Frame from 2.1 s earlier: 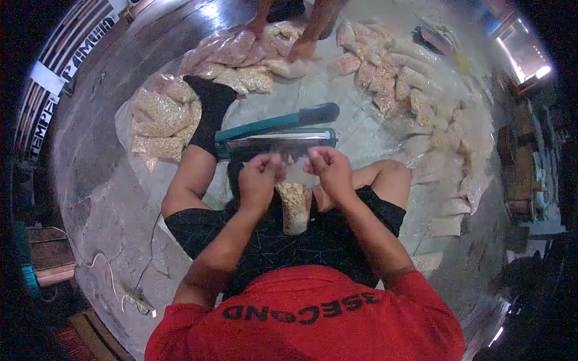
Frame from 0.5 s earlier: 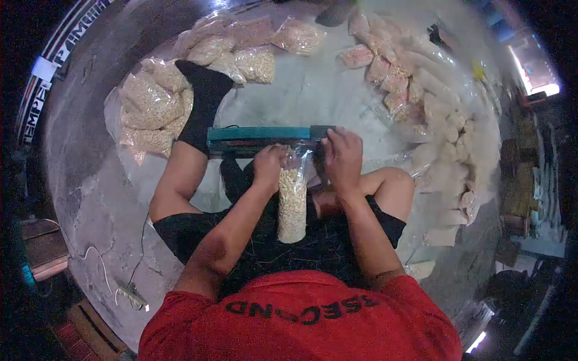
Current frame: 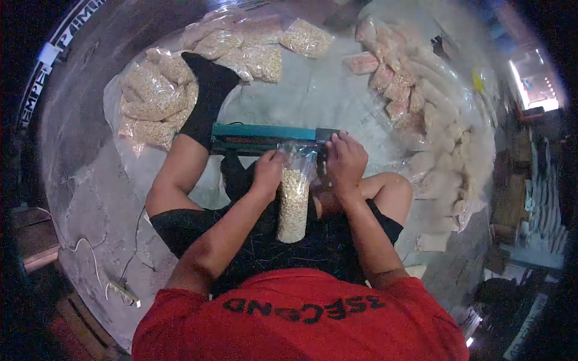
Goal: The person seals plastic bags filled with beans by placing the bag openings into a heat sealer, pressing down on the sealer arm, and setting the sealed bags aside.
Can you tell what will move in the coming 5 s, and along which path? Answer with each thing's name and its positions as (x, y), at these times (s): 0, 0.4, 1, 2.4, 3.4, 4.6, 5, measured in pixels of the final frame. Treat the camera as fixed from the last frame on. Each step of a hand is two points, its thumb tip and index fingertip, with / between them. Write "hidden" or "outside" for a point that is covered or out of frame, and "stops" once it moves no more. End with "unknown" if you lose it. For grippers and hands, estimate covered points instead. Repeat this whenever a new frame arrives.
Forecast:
clear bag of beans: (294, 200) (293, 202) (294, 203) (204, 208) hidden hidden hidden
clear bag of beans: (415, 272) (415, 272) (415, 272) (415, 272) (394, 254) (293, 202) (293, 202)
left hand: (283, 156)/(287, 155) (265, 170)/(271, 170) (289, 152)/(295, 157) (177, 185)/(163, 151) (386, 286)/(417, 245) (285, 145)/(284, 145) (284, 147)/(289, 152)
right hand: (332, 143)/(336, 137) (329, 145)/(334, 138) (335, 148)/(340, 140) (314, 283)/(311, 261) (435, 298)/(437, 295) (319, 144)/(314, 151) (317, 142)/(315, 146)

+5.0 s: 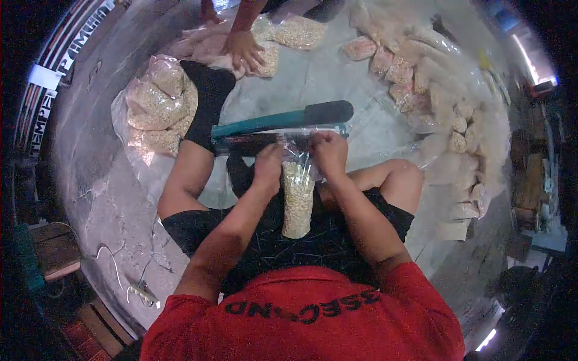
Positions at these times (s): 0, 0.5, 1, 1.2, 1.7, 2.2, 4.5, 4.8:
clear bag of beans: (451, 231) (451, 231) (451, 231) (451, 231) (451, 231) hidden (454, 241) (412, 242)
left hand: (282, 142)/(288, 146) (283, 140)/(291, 145) (281, 141)/(289, 144) (282, 141)/(290, 146) (256, 163)/(266, 164) (259, 160)/(269, 161) (364, 211)/(366, 194) (393, 262)/(402, 228)
right hand: (316, 133)/(315, 138) (362, 122)/(371, 115) (331, 135)/(334, 123) (330, 136)/(333, 128) (326, 137)/(328, 127) (333, 135)/(335, 126) (459, 241)/(465, 237) (465, 260)/(466, 252)

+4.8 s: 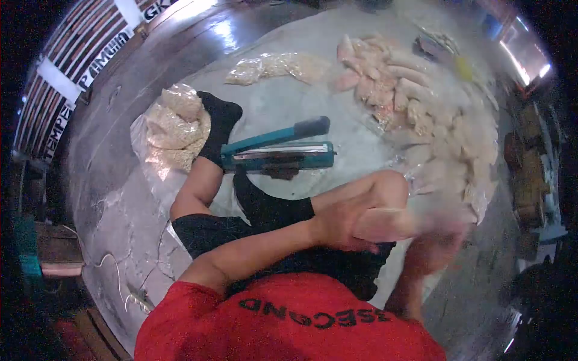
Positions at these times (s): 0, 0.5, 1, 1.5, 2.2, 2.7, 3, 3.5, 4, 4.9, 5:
clear bag of beans: (393, 224) (284, 209) (294, 204) (293, 202) (293, 203) (294, 203) (293, 201) (293, 201) (292, 200) (302, 212) (298, 213)
left hand: (373, 237)/(376, 204) (269, 179)/(271, 181) (276, 153)/(279, 156) (280, 156)/(288, 159) (281, 157)/(288, 160) (279, 161)/(285, 165) (262, 175)/(269, 176) (264, 173)/(271, 174) (284, 165)/(289, 168) (294, 185)/(301, 190) (282, 184)/(291, 190)
right hand: (445, 226)/(445, 220) (307, 171)/(306, 175) (304, 148)/(303, 157) (306, 148)/(306, 159) (312, 135)/(313, 125) (316, 145)/(319, 139) (317, 146)/(320, 139) (317, 146)/(319, 140) (315, 145)/(317, 138) (295, 235)/(299, 207) (293, 239)/(292, 210)

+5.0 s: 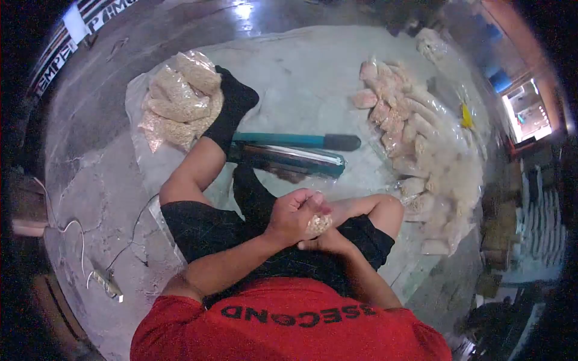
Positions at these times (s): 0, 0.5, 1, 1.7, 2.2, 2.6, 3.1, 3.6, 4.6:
teal heat sealer: (289, 155) (289, 155) (289, 154) (320, 155) (357, 166) stops
clear bag of beans: (318, 224) (268, 251) (192, 87) hidden hidden hidden hidden hidden hidden
clear bag of beans: (435, 246) (435, 246) (435, 246) (435, 246) (435, 246) (435, 246) (435, 246) (435, 246) (334, 221)
left hand: (317, 195)/(321, 202) (240, 193)/(257, 197) (196, 96)/(178, 96) (270, 132)/(268, 140) (327, 143)/(314, 151) (207, 191)/(201, 193) (234, 185)/(225, 185) (239, 171)/(230, 169) (383, 218)/(379, 203)
right hand: (299, 247)/(300, 217) (284, 279)/(279, 271) (340, 176)/(350, 151) (361, 179)/(362, 168) (406, 203)/(409, 189) (399, 260)/(403, 258) (394, 269)/(398, 268) (421, 261)/(425, 261) (412, 207)/(409, 204)

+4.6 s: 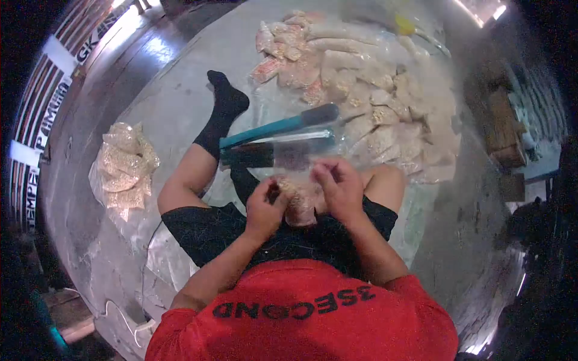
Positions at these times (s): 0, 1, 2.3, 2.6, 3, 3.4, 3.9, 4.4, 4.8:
clear bag of beans: (298, 200) (292, 201) (291, 198) (291, 197) (293, 197) (292, 197) (292, 195) stops
left hand: (293, 196)/(284, 181) (277, 151)/(278, 153) (279, 148)/(287, 145) (278, 148)/(286, 145) (278, 144)/(287, 145) (279, 144)/(287, 145) (280, 146)/(287, 146) (271, 166)/(278, 170) (269, 161)/(279, 165)
right hand: (317, 170)/(315, 167) (306, 144)/(303, 150) (352, 121)/(355, 115) (346, 146)/(347, 140) (338, 140)/(339, 137) (323, 122)/(323, 108) (326, 130)/(325, 121) stops

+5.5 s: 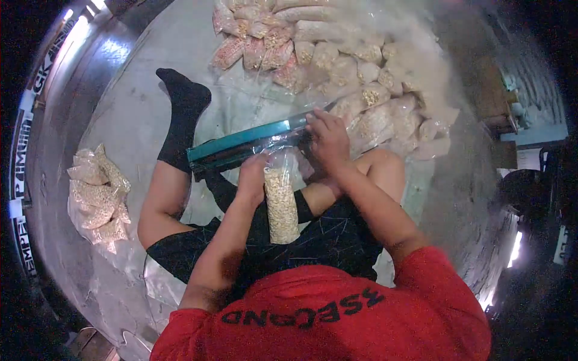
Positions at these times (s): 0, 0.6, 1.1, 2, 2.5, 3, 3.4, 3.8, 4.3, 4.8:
clear bag of beans: (282, 202) (283, 200) (251, 212) (113, 151) stops
clear bag of beans: hidden hidden hidden (371, 123) (363, 213) (278, 232) (281, 207) stops
left hand: (264, 151)/(274, 155) (266, 150)/(274, 151) (195, 208)/(220, 194) (184, 196)/(175, 189) (347, 238)/(334, 196) (260, 189)/(258, 185) (254, 152)/(257, 156) (252, 148)/(256, 149) (249, 154)/(259, 152) (250, 153)/(258, 152)
right hand: (311, 128)/(310, 117) (310, 137)/(330, 109) (282, 256)/(272, 228) (371, 137)/(376, 130) (424, 198)/(413, 184) (291, 173)/(287, 172) (289, 141)/(286, 146) (285, 137)/(284, 143) (284, 139)/(284, 143) (301, 122)/(306, 107)

